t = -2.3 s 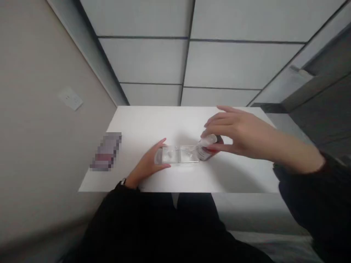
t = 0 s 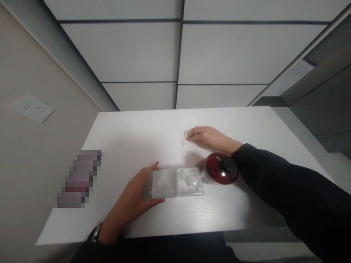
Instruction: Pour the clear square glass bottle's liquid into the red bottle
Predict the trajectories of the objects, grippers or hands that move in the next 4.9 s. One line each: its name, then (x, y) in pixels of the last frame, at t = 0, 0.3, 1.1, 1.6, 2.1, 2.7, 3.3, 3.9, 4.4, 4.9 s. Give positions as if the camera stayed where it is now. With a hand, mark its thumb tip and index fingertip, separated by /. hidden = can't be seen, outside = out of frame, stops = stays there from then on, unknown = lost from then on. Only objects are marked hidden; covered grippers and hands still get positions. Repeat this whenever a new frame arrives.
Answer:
crumpled white tissue: (186, 136) (247, 150) (213, 205) (179, 225) (298, 185) (294, 181) stops
translucent plastic dropper: (161, 183) (161, 183) (161, 183) (161, 183) (161, 183) (161, 183) (161, 183) (156, 183) (155, 179) (149, 185)
left hand: (162, 197)/(157, 164) (162, 195)/(158, 163) (165, 195)/(158, 160) (166, 196)/(158, 161) (165, 195)/(157, 160) (164, 197)/(158, 164) (159, 199)/(152, 166) (162, 188)/(163, 171) (155, 183)/(158, 159) (157, 189)/(155, 177)
right hand: (192, 140)/(186, 142) (257, 155)/(247, 153) (209, 226)/(210, 200) outside/(169, 224) (273, 186)/(293, 178) (201, 228)/(195, 218) (272, 203)/(260, 217) (218, 128)/(215, 136) stops

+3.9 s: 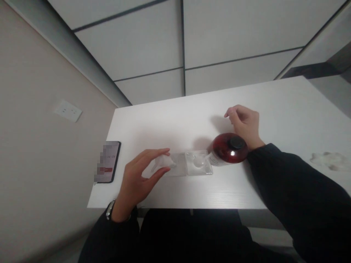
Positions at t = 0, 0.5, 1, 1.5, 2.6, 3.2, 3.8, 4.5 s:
left hand: (170, 166)/(169, 152) (163, 162)/(163, 141) (165, 167)/(163, 157) (163, 163)/(161, 155) (168, 169)/(167, 157) (168, 166)/(170, 153) (165, 165)/(166, 152) (165, 167)/(163, 149)

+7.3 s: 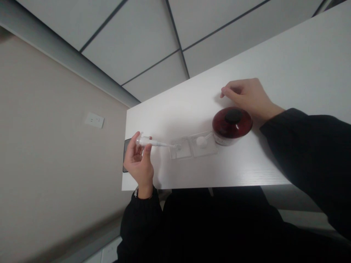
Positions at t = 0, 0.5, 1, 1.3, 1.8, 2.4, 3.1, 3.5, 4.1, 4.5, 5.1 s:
translucent plastic dropper: (151, 142) (153, 143) (154, 143) (159, 123) (170, 108) (171, 112) (172, 109) stops
translucent plastic dropper: (202, 142) (202, 142) (202, 142) (202, 142) (202, 142) (202, 142) (202, 142) (202, 142) (205, 140) (209, 124) (210, 129)
left hand: (151, 143)/(139, 133) (151, 142)/(144, 134) (153, 143)/(146, 136) (160, 124)/(153, 117) (172, 111)/(167, 104) (174, 115)/(171, 105) (168, 110)/(163, 100) (170, 146)/(169, 128) (168, 146)/(173, 132) (170, 144)/(173, 132) (170, 143)/(174, 132)
right hand: (222, 90)/(223, 99) (222, 91)/(223, 100) (222, 91)/(223, 99) (219, 91)/(222, 101) (219, 91)/(221, 101) (219, 92)/(222, 101) (220, 91)/(222, 99) (229, 90)/(228, 90) (205, 144)/(201, 140) (211, 135)/(203, 127) (208, 135)/(206, 131)

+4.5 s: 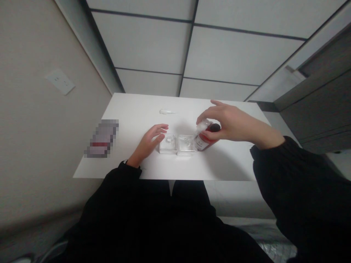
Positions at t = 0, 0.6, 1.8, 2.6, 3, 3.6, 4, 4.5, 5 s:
translucent plastic dropper: (202, 126) (203, 129) (201, 133) (207, 124) (204, 124) (192, 109) (189, 111) (190, 112) (193, 111)
left hand: (165, 134)/(167, 127) (165, 134)/(167, 128) (166, 135)/(168, 130) (166, 134)/(168, 130) (167, 134)/(169, 131) (163, 132)/(167, 131) (162, 132)/(165, 131) (162, 131)/(164, 131) (188, 152)/(186, 131)
right hand: (203, 132)/(198, 127) (202, 132)/(200, 130) (203, 135)/(198, 133) (208, 127)/(206, 122) (206, 127)/(201, 123) (195, 109)/(196, 108) (193, 112)/(193, 112) (194, 113)/(193, 111) (229, 122)/(213, 116)

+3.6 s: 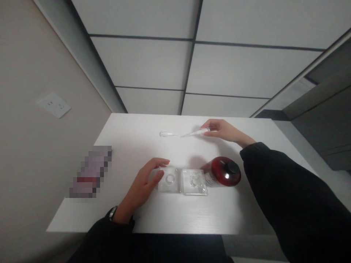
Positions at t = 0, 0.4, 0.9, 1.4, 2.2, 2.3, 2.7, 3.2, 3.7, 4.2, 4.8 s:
red round bottle: (223, 172) (223, 172) (223, 172) (223, 172) (221, 174) (220, 174) (221, 174) (222, 174) (224, 172) (217, 187) (220, 203)
small black bottle cap: (232, 168) (232, 168) (232, 168) (232, 168) (225, 164) (225, 165) (225, 165) (227, 166) (230, 164) (220, 180) hidden
clear square glass bottle: (169, 180) (169, 180) (169, 180) (169, 180) (178, 179) (179, 178) (172, 179) (174, 178) (172, 163) (169, 162) (166, 160)
clear square glass bottle: (194, 182) (194, 182) (194, 182) (194, 182) (195, 182) (196, 181) (193, 181) (194, 180) (189, 164) stops
left hand: (163, 169)/(168, 164) (162, 169)/(166, 164) (162, 166)/(165, 164) (196, 201)/(193, 167) (192, 196)/(189, 176) (191, 195)/(189, 176) (182, 195)/(180, 164) (185, 193)/(188, 167) (183, 174)/(184, 153) (214, 199)/(222, 170) (251, 216)/(255, 214)
right hand: (202, 134)/(203, 130) (200, 134)/(199, 134) (200, 137)/(199, 133) (255, 166)/(227, 149) (213, 189)/(219, 160) (211, 188)/(218, 160) (210, 187)/(219, 160) (211, 187)/(220, 159) (212, 185)/(223, 159) (207, 204)/(209, 170) (202, 213)/(201, 190)

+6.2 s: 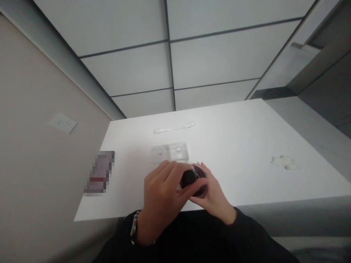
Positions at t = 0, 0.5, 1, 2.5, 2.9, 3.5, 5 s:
red round bottle: (196, 182) (193, 179) (193, 179) (193, 179) (193, 179) (192, 181) (181, 179)
small black bottle cap: (189, 178) (189, 225) (225, 181) (220, 147) stops
clear square glass bottle: (161, 153) (161, 153) (161, 153) (161, 154) (157, 156) (155, 167) (155, 168)
left hand: (207, 179)/(193, 174) (198, 247)/(191, 214) (164, 187)/(163, 173) (164, 164)/(157, 143) (162, 165)/(152, 148) (160, 175)/(148, 151) (153, 172)/(155, 157)

